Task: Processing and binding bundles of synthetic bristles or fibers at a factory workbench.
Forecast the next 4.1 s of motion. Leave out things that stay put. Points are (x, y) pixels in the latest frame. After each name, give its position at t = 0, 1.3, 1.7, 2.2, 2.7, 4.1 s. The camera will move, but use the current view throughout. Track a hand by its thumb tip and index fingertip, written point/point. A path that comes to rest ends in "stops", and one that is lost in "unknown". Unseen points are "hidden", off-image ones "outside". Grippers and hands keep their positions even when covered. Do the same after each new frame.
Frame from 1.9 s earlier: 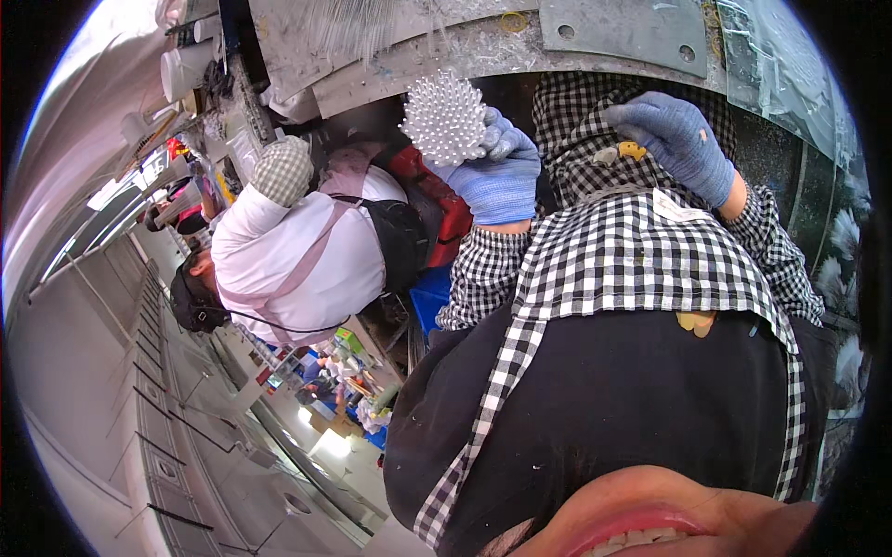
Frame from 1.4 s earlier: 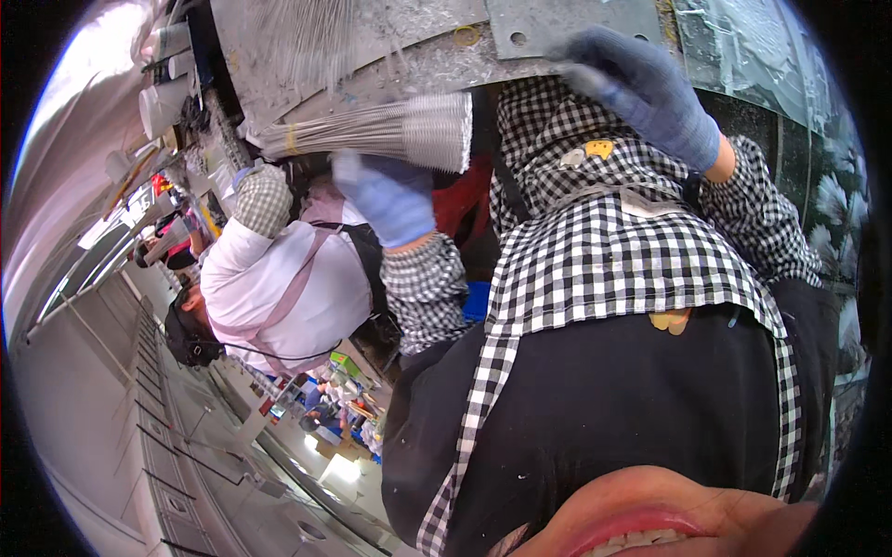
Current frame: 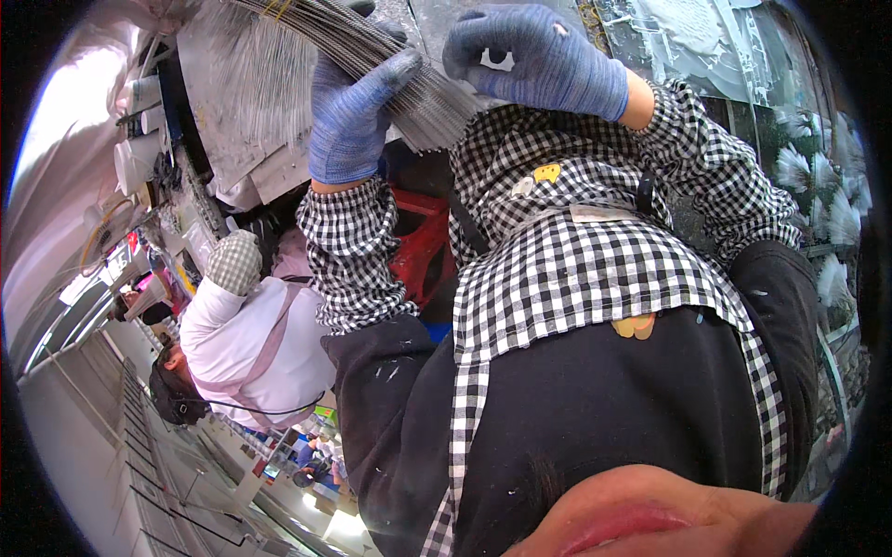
bundle of gray metal wires with white tips and a yellow rubber band: (365, 58) (376, 34) (368, 26) (335, 59) (269, 248) (299, 144)
left hand: (403, 63)/(364, 18) (413, 33)/outside (411, 34)/outside (392, 62)/(345, 24) (250, 275)/(245, 244) (296, 129)/(299, 107)
right hand: (476, 72)/(473, 63) (474, 70)/(466, 53) (463, 59)/(467, 45) (458, 67)/(451, 61) (391, 47)/(380, 40) (401, 109)/(398, 93)

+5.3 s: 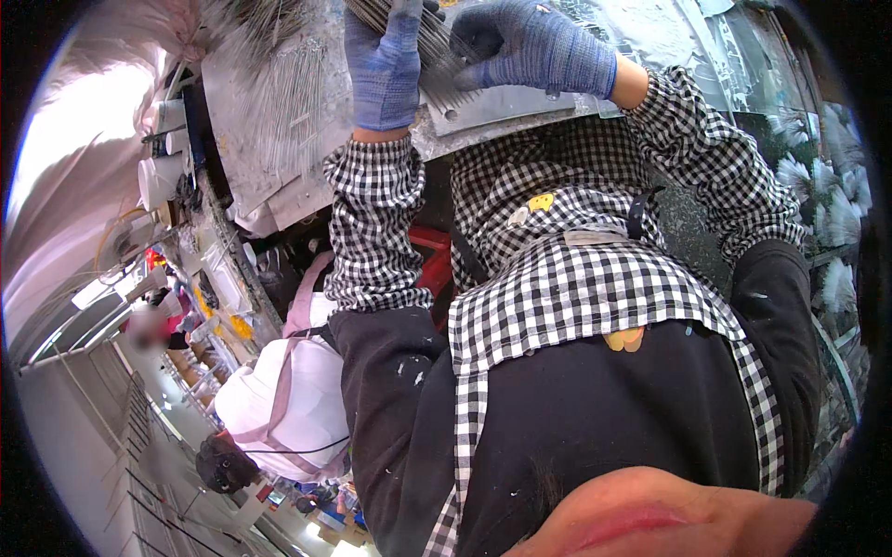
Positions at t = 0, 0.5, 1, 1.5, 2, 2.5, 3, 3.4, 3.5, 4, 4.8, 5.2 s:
bundle of gray metal wires with white tips and a yellow rubber band: (415, 31) hidden hidden hidden hidden hidden (684, 1) (467, 11) (457, 39) outside outside hidden
left hand: outside outside outside outside outside (649, 1)/outside outside (528, 19)/(523, 19) (494, 39)/(495, 34) outside unknown
right hand: (472, 76)/(474, 56) (585, 19)/(586, 11) (622, 17)/outside (626, 16)/(617, 3) (622, 15)/(616, 1) (620, 19)/(614, 3) (622, 21)/(624, 7) (625, 140)/(623, 121) (607, 127)/(600, 106) unknown

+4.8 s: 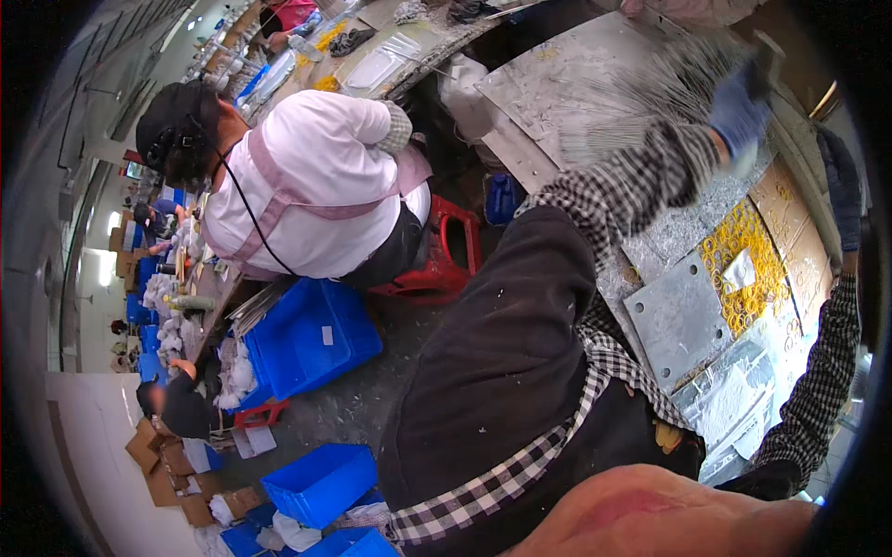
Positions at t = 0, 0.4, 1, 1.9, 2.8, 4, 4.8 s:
bundle of gray metal wires with white tips and a yellow rubber band: (753, 104) (832, 225) (806, 209) hidden (838, 276) hidden hidden
bunch of loose gray metal wires: (613, 125) (613, 125) (613, 125) (591, 142) (631, 154) (631, 150) (570, 187)
left hand: (777, 109)/(772, 70) (813, 248)/(825, 204) (637, 237)/(662, 177) (579, 146)/(580, 134) (622, 147)/(627, 144) (615, 155)/(637, 132) (554, 200)/(569, 174)

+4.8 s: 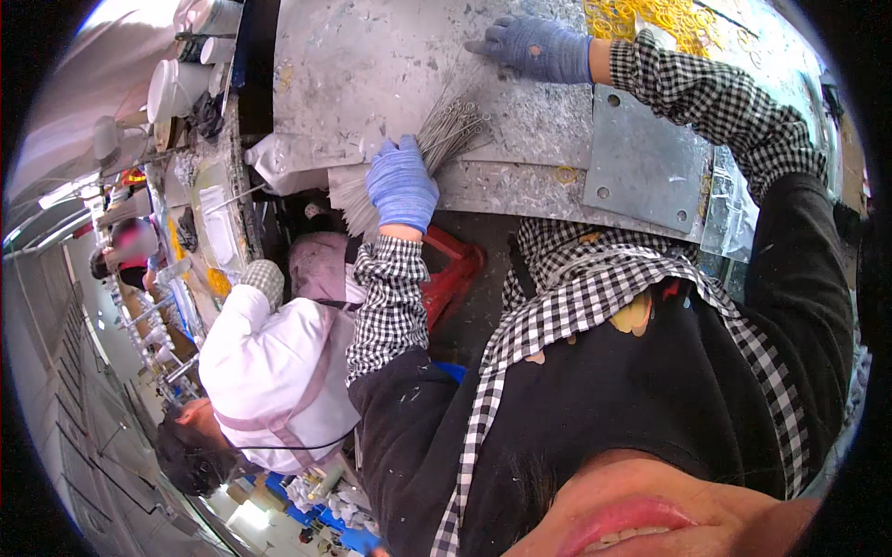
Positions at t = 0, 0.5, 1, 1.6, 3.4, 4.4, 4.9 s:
bunch of loose gray metal wires: (421, 153) (418, 168) (641, 15) hidden (574, 190) (587, 191) (590, 188)
left hand: (424, 178)/(406, 145) (425, 180)/(411, 155) (620, 102)/(609, 50) (668, 150)/(675, 96) (563, 250)/(571, 239) (579, 268)/(583, 249) (601, 281)/(610, 250)
right hand: (516, 73)/(480, 45) outside (565, 55)/outside (595, 143)/(571, 100) (572, 272)/(570, 227) (583, 259)/(583, 233) (581, 269)/(587, 223)

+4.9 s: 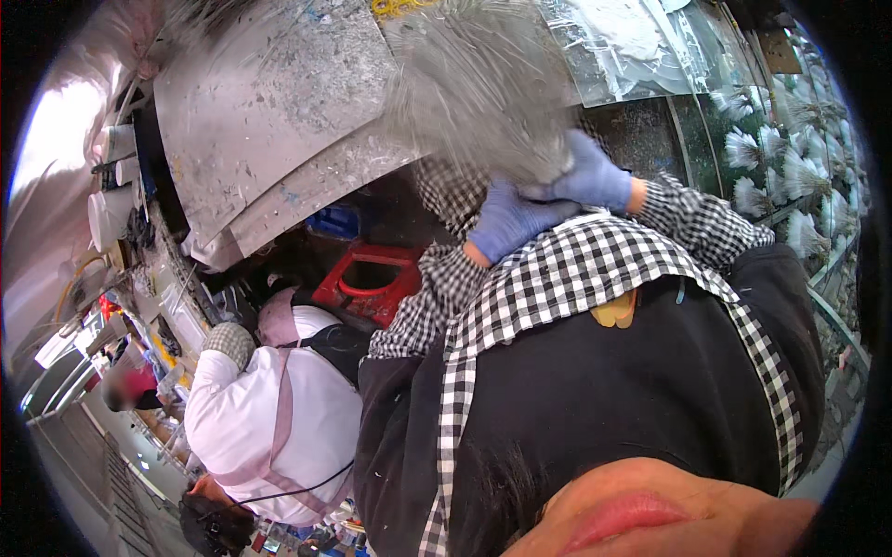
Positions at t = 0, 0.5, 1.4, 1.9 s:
bunch of loose gray metal wires: (485, 100) (492, 122) outside (416, 37)
left hand: (547, 185)/(553, 160) (558, 227)/(531, 195) (514, 18)/outside (436, 22)/(407, 2)
right hand: (526, 189)/(511, 143) (538, 203)/(526, 183) (481, 101)/(468, 26) outside

